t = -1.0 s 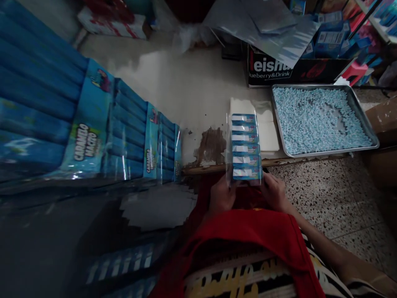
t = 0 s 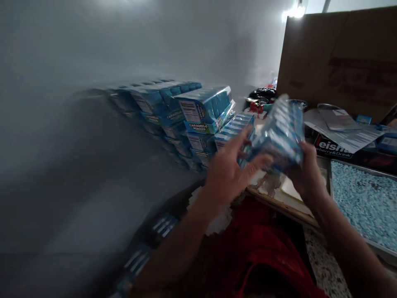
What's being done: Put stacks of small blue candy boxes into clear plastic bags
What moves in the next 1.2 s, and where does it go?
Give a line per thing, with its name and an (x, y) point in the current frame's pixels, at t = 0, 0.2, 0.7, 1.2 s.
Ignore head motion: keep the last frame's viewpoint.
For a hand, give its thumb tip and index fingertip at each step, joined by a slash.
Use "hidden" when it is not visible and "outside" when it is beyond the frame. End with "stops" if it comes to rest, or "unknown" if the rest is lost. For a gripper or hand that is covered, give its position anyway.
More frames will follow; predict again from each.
clear plastic bag of blue candy boxes: (279, 135) (236, 102) (229, 115) (229, 115)
left hand: (269, 156)/(254, 131) (227, 109)/(201, 86) unknown
right hand: (287, 149)/(283, 135) (254, 85)/(246, 110) (314, 184)/(313, 176) (312, 212)/(302, 193)

